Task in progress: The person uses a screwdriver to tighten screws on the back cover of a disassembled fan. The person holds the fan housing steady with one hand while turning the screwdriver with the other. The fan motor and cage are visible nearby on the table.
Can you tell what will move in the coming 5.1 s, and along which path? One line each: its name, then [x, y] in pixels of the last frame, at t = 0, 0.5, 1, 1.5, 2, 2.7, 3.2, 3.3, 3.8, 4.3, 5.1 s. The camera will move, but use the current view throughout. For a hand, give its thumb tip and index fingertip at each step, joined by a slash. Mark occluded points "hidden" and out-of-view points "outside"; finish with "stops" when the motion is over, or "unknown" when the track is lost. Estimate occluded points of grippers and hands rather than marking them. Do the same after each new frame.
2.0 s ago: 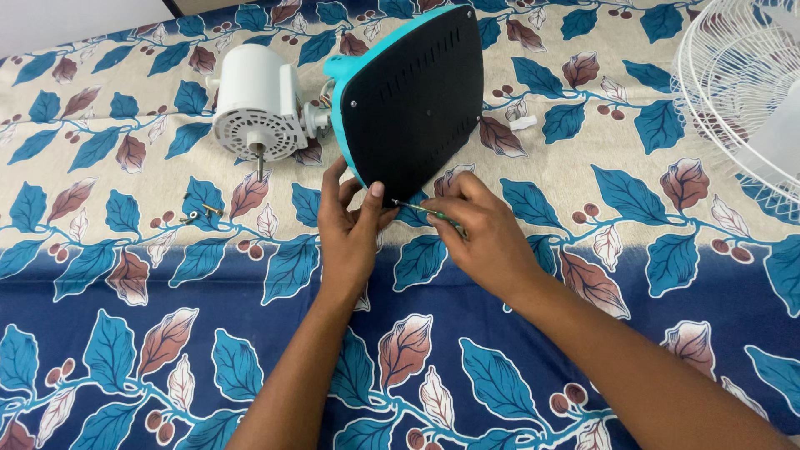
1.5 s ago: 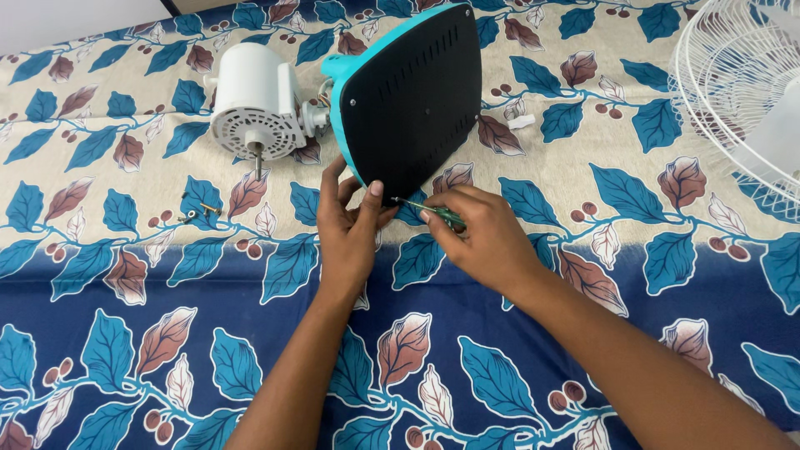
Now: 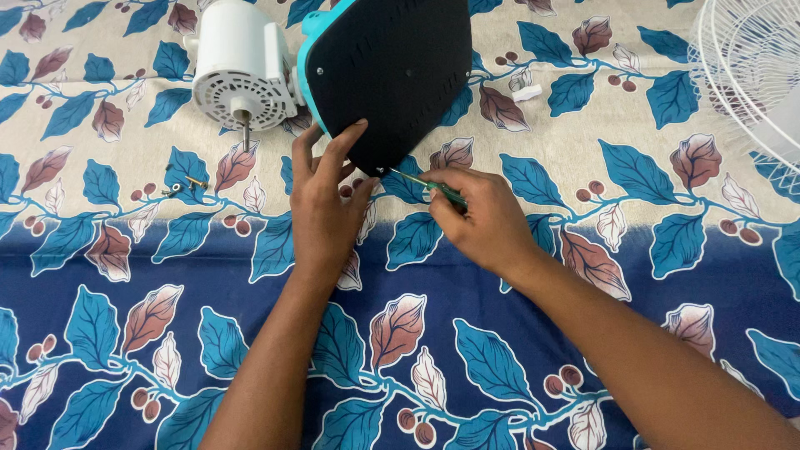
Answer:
left hand: [375, 181]/[363, 124] [374, 177]/[374, 163] [378, 186]/[377, 158] [379, 188]/[378, 159] stops
right hand: [434, 198]/[421, 181] [432, 196]/[421, 175] [426, 184]/[423, 174] [424, 189]/[420, 177] [420, 192]/[416, 177] [418, 193]/[415, 178] stops

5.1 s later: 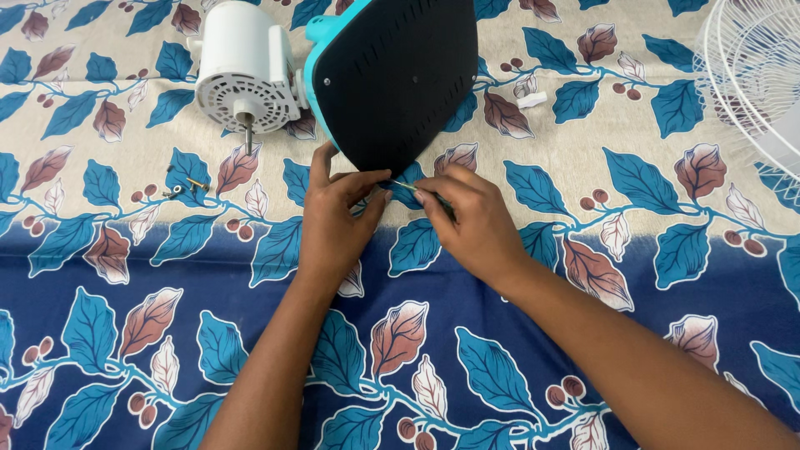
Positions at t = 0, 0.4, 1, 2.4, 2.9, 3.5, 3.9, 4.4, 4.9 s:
green-handled screwdriver: [431, 195] [433, 194] [432, 195] [433, 198] [431, 193] [431, 189] [430, 190] [433, 173] [414, 172]
left hand: [390, 195]/[385, 171] [388, 195]/[385, 172] [389, 197]/[385, 172] [390, 197]/[385, 175] [376, 188]/[363, 119] [374, 189]/[360, 120] [375, 190]/[363, 121] [383, 195]/[372, 129] [382, 194]/[374, 128]
right hand: [419, 195]/[417, 186] [420, 196]/[421, 183] [423, 198]/[418, 186] [421, 201]/[418, 189] [423, 198]/[421, 187] [429, 197]/[418, 179] [422, 191]/[419, 182] [431, 173]/[434, 170] [389, 185]/[404, 172]

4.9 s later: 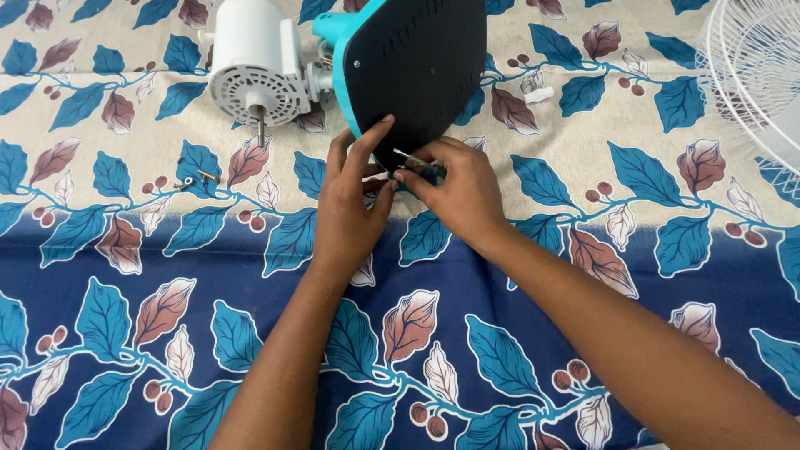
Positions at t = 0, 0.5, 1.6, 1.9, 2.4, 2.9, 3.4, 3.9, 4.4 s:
green-handled screwdriver: [425, 164] [423, 171] [403, 240] [405, 235] [475, 180] [637, 72] [471, 63] [450, 68] [479, 145]
teal fan base with black cover: [411, 72] [415, 74] [418, 72] [416, 74] [419, 61] [415, 62] [415, 59] [418, 60] [428, 62]
left hand: [392, 184]/[388, 117] [391, 186]/[391, 118] [349, 172]/[352, 140] [368, 185]/[362, 128] [380, 183]/[363, 120] [389, 177]/[363, 121] [396, 164]/[364, 94] [400, 167]/[377, 105] [410, 113]/[384, 75]
right hand: [400, 176]/[414, 164] [404, 179]/[414, 164] [393, 264]/[382, 239] [397, 255]/[394, 236] [469, 190]/[463, 178] [622, 73]/[625, 73] [471, 81]/[469, 57] [451, 77]/[442, 61] [477, 152]/[470, 138]

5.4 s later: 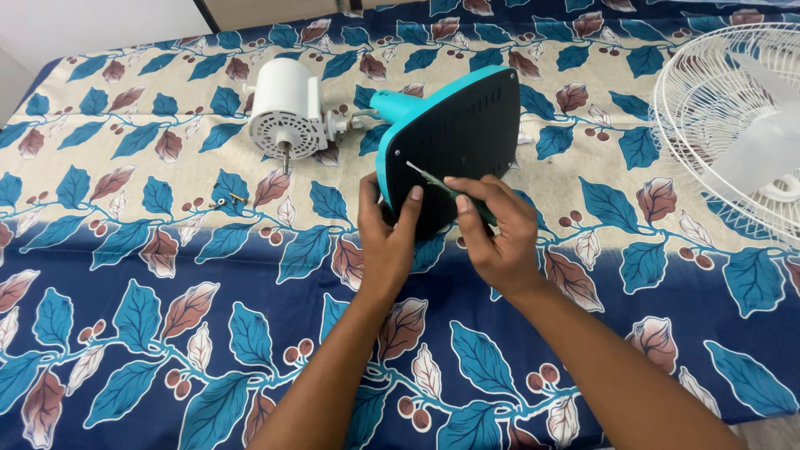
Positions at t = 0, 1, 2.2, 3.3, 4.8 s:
green-handled screwdriver: [451, 191] [446, 184] [443, 174] [447, 178] [447, 164]
left hand: [417, 191]/[399, 174] [421, 189]/[374, 134] [419, 183]/[374, 129] [420, 184]/[375, 131] [421, 177]/[374, 122]
right hand: [460, 199]/[449, 182] [449, 198]/[445, 173] [447, 189]/[443, 164] [453, 190]/[454, 168] [455, 170]/[457, 163]

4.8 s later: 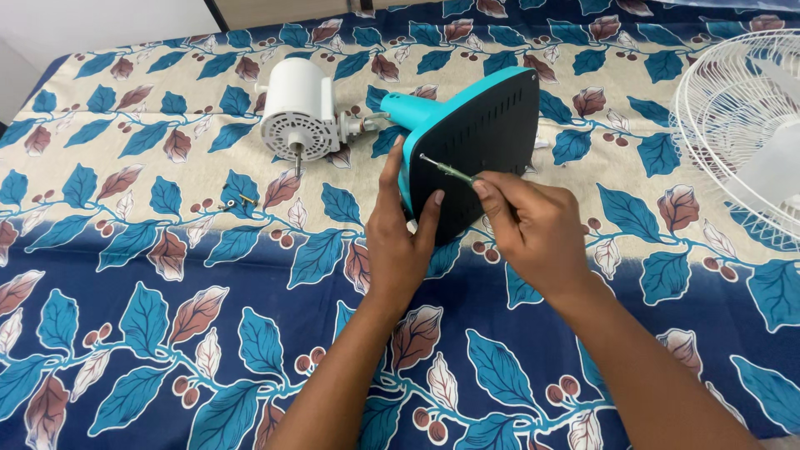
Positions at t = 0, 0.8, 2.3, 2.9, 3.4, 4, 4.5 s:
right hand: [475, 185]/[476, 177] [485, 189]/[483, 168] [497, 192]/[480, 164] [480, 200]/[470, 170] [503, 199]/[479, 167] [478, 196]/[479, 170] [485, 200]/[472, 171]

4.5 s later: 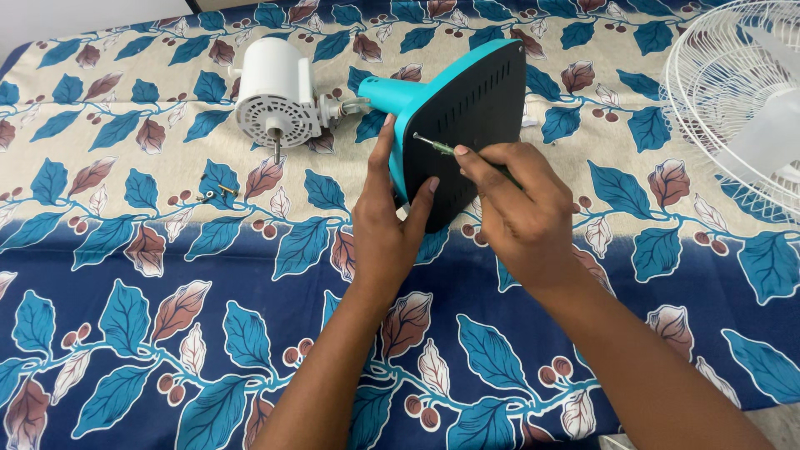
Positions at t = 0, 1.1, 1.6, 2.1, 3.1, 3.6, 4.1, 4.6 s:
right hand: [475, 178]/[461, 148] [459, 173]/[456, 151] [461, 171]/[452, 153] [462, 167]/[450, 158] [492, 180]/[455, 135] [462, 163]/[466, 143] [477, 165]/[459, 137] [470, 164]/[460, 139]

